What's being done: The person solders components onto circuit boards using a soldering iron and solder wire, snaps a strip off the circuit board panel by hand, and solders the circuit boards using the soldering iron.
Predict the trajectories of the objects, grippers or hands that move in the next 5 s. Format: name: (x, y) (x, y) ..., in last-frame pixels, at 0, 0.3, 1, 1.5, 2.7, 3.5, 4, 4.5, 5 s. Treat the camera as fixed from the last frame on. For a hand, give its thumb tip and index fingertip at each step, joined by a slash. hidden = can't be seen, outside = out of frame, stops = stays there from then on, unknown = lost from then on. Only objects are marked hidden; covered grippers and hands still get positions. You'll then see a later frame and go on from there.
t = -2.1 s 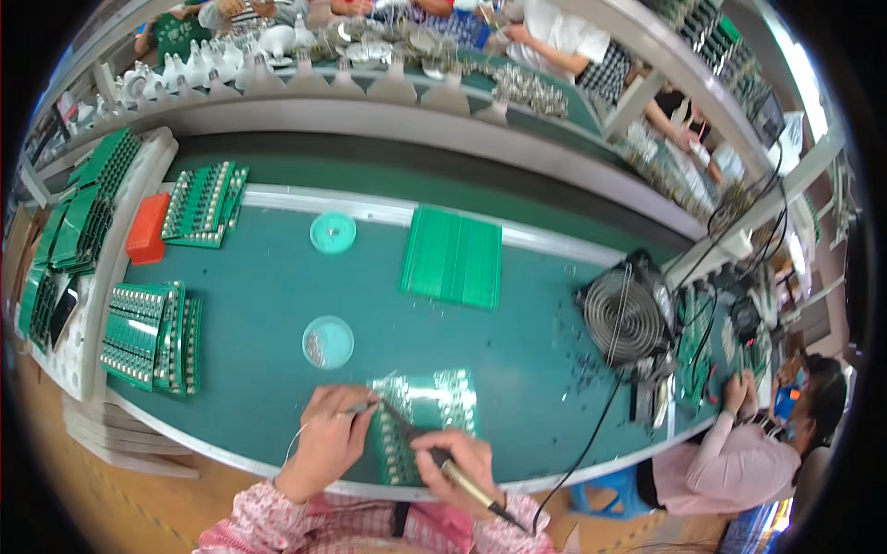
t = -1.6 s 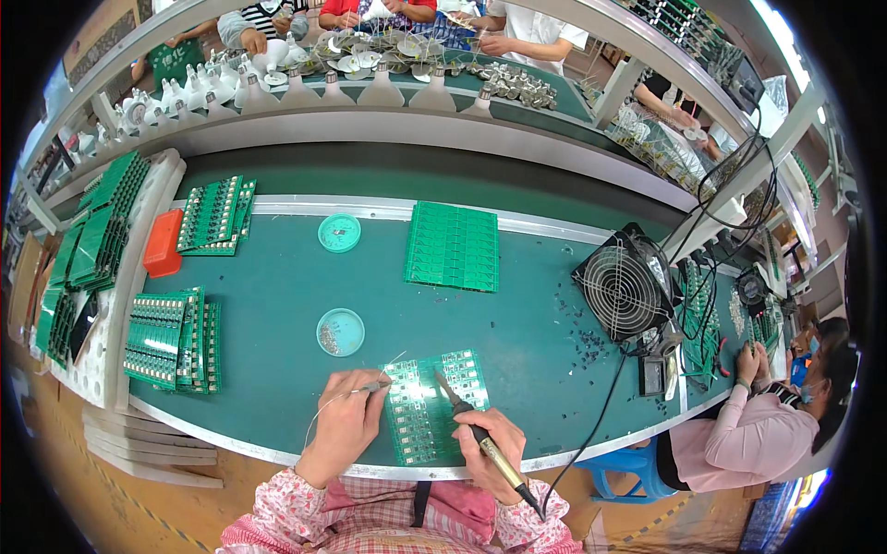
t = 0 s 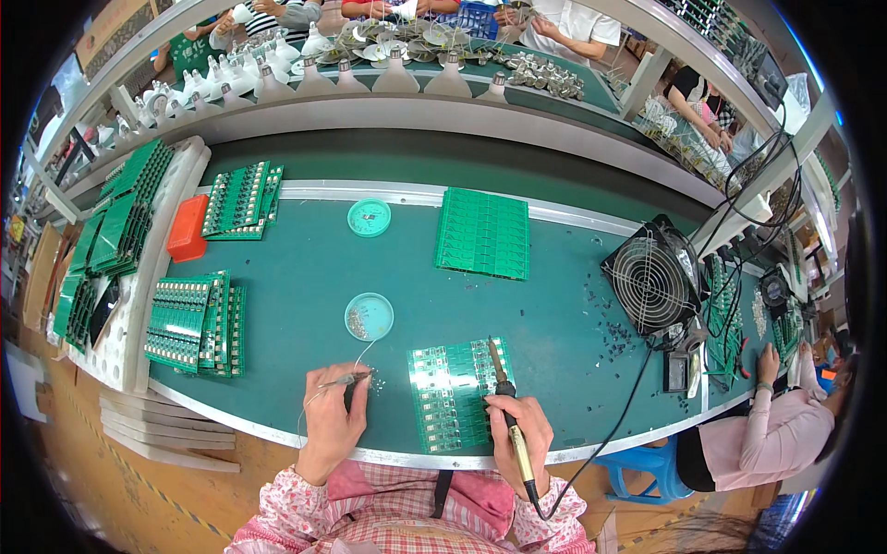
soldering iron with gold and black handle: hidden (510, 422) (510, 420) (509, 419) (499, 422) (492, 428) (481, 429) (469, 431) (472, 429)
black metal tweezers: (344, 381) (345, 381) (386, 386) (387, 388) (391, 390) (395, 386) (394, 387) (392, 379) (392, 380)
thin silver solder wire: (326, 386) (327, 387) (359, 391) (362, 393) (362, 396) (368, 392) (366, 392) (365, 383) (365, 383)
left hand: (363, 383)/(364, 373) (364, 382)/(365, 373) (403, 389)/(406, 383) (405, 391)/(410, 381) (409, 393)/(413, 383) (409, 388)/(413, 379) stops

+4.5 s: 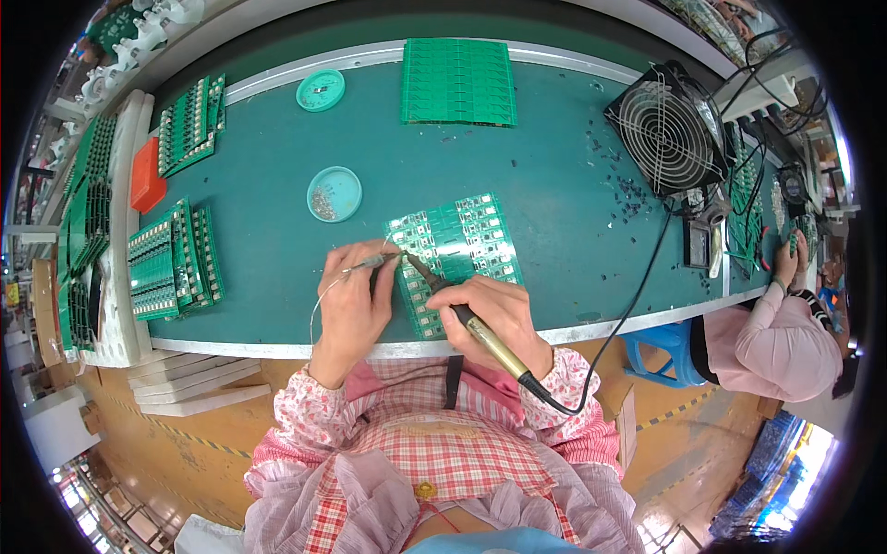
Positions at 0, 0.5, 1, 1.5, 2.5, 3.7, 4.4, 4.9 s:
soldering iron with gold and black handle: (463, 313) (465, 310) (504, 310) (507, 307) (508, 313) (511, 313) (515, 315) (520, 320)
black metal tweezers: (371, 262) (372, 263) (378, 262) (352, 269) (332, 292) (339, 288) stops
thin silver solder wire: (342, 273) (343, 273) (341, 277) (330, 278) (310, 304) (318, 297) (325, 303) (319, 296)
left hand: (388, 264)/(391, 256) (388, 265)/(391, 255) (394, 261)/(396, 253) (374, 268)/(377, 258) (350, 288)/(351, 278) (362, 287)/(363, 276) stops
right hand: (440, 310)/(439, 303) (446, 307)/(441, 302) (482, 303)/(478, 298) (485, 298)/(482, 291) (491, 305)/(488, 297) (490, 303)/(486, 294) (490, 300)/(485, 292) (498, 307)/(491, 298)

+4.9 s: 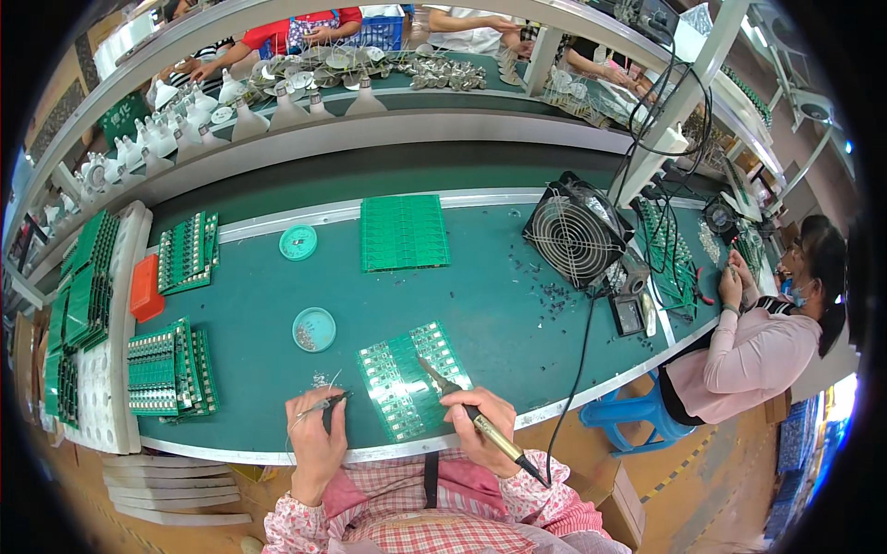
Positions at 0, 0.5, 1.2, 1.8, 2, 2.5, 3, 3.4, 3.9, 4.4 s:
soldering iron with gold and black handle: (471, 410) (472, 413) (640, 375) (647, 299) stops
black metal tweezers: (323, 404) (316, 410) (314, 402) (308, 406) (304, 407) (306, 408) (303, 412) (310, 415) (268, 359) (264, 353)
thin silver solder wire: (304, 411) (298, 415) (295, 406) (289, 413) (287, 416) (288, 421) (289, 426) (290, 430) (236, 402) (296, 404)
small narrow green circuit board strip: hidden hidden hidden (705, 184) (705, 184) (705, 184) (698, 178) (740, 221) (512, 346) (434, 371)
left hand: (338, 405)/(337, 398) (333, 408)/(334, 400) (329, 403)/(329, 394) (326, 405)/(322, 396) (314, 407)/(310, 398) (318, 398)/(309, 397) (310, 404)/(304, 402) (321, 412)/(317, 401) (275, 383)/(266, 382) (331, 387)/(337, 389)
right hand: (454, 406)/(447, 400) (452, 410)/(449, 402) (639, 363)/(642, 353) (647, 295)/(638, 287) (642, 336)/(629, 323) (691, 198)/(706, 187) (690, 190)/(697, 187) (745, 241)/(753, 232) (517, 361)/(523, 348) (451, 382)/(455, 367)

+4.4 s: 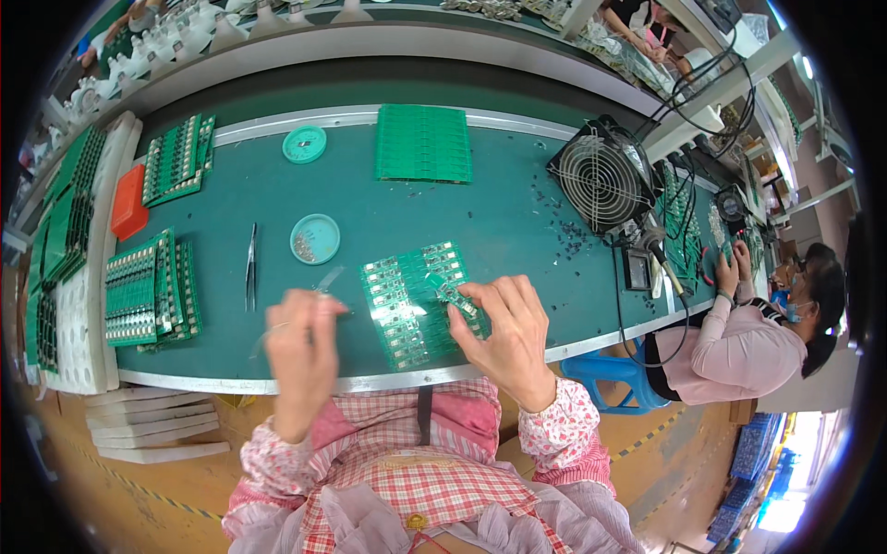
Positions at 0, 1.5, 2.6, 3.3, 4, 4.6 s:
thin silver solder wire: (284, 325) (333, 370) (322, 342) (323, 343) (328, 344) (330, 346)
small narrow green circuit board strip: (452, 294) (386, 341) (417, 312) (420, 311) (409, 304) (407, 309)
left hand: (325, 306)/(330, 309) (378, 321)/(408, 320) (397, 328)/(396, 302) (413, 329)/(399, 304) (403, 324)/(391, 305) (401, 325)/(388, 308)
right hand: (459, 310)/(466, 294) (411, 327)/(397, 298) (440, 307)/(443, 299) (441, 303)/(437, 292) (428, 299)/(418, 284) (425, 301)/(416, 289)

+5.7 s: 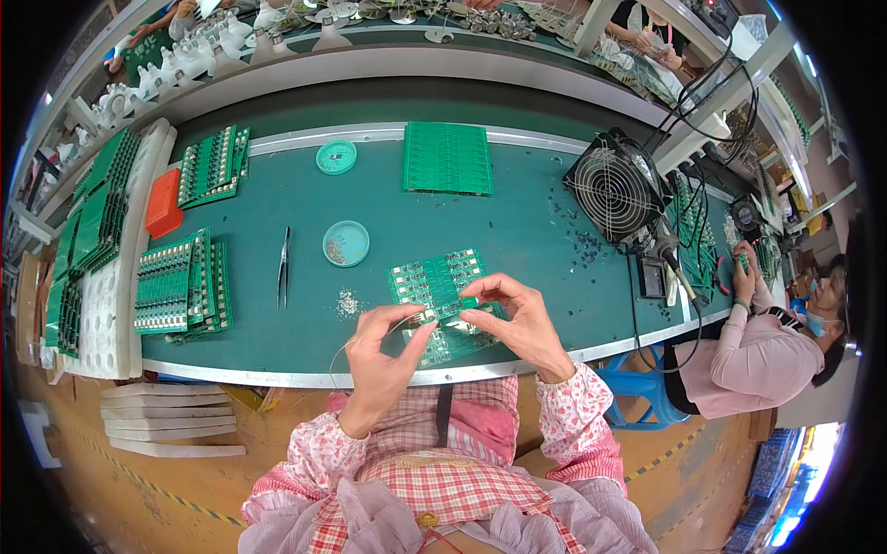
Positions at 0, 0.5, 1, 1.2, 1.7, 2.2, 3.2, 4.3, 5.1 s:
soldering iron with gold and black handle: (676, 267) (676, 267) (676, 267) (676, 267) (675, 266) (678, 329) (580, 383) (567, 394) (589, 379)
thin silver solder wire: (358, 337) (386, 339) (432, 354) (438, 361) (457, 371) (460, 365) hidden (487, 366) (484, 364)
small narrow green circuit board strip: (448, 310) (476, 322) (535, 327) (541, 322) (541, 322) (541, 322) hidden (539, 315) (537, 315)
left hand: (423, 328)/(414, 309) (453, 337)/(448, 319) (488, 348)/(487, 335) (479, 349)/(476, 351) (491, 366)/(489, 368) (502, 354)/(500, 357) unknown
right hand: (462, 317)/(463, 297) (492, 330)/(495, 311) (547, 336)/(552, 320) (565, 327)/(568, 306) (690, 285)/(678, 271) (686, 329)/(678, 314) (560, 385)/(569, 375) (551, 390)/(551, 378) (565, 378)/(569, 368)

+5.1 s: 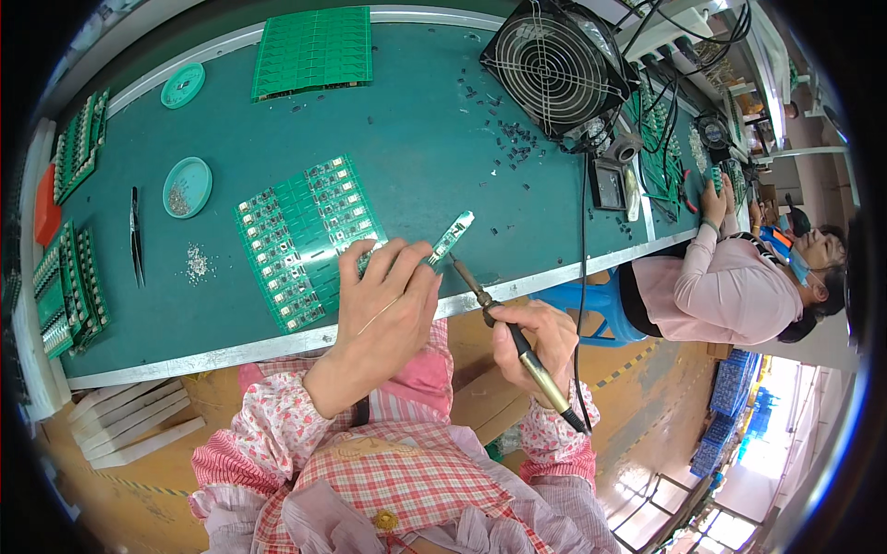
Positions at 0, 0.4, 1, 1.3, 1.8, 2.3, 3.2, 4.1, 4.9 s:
soldering iron with gold and black handle: (521, 345) (535, 322) (544, 324) (567, 326) (653, 277) (664, 212) (649, 173) stops
thin silver solder wire: (383, 310) (386, 303) (380, 304) (374, 299) (367, 274) (338, 302) (338, 315) (329, 286) (317, 280)
small narrow green circuit board strip: (449, 238) (451, 236) (448, 236) (452, 236) (450, 236) (450, 236) (449, 230) (425, 247) (408, 244)
left hand: (429, 287)/(426, 275) (430, 281)/(426, 274) (429, 279)/(423, 277) (431, 278)/(422, 276) (417, 261)/(418, 253) (393, 275)/(386, 281) (392, 288)/(386, 298) (416, 267)/(415, 262) (404, 262)/(394, 250)
right hand: (494, 324)/(498, 312) (505, 308)/(505, 297) (509, 310)/(511, 299) (542, 307)/(547, 294) (652, 251)/(643, 250) (666, 185)/(652, 182) (471, 252)/(481, 237) (440, 278)/(439, 286) (436, 272)/(433, 290)

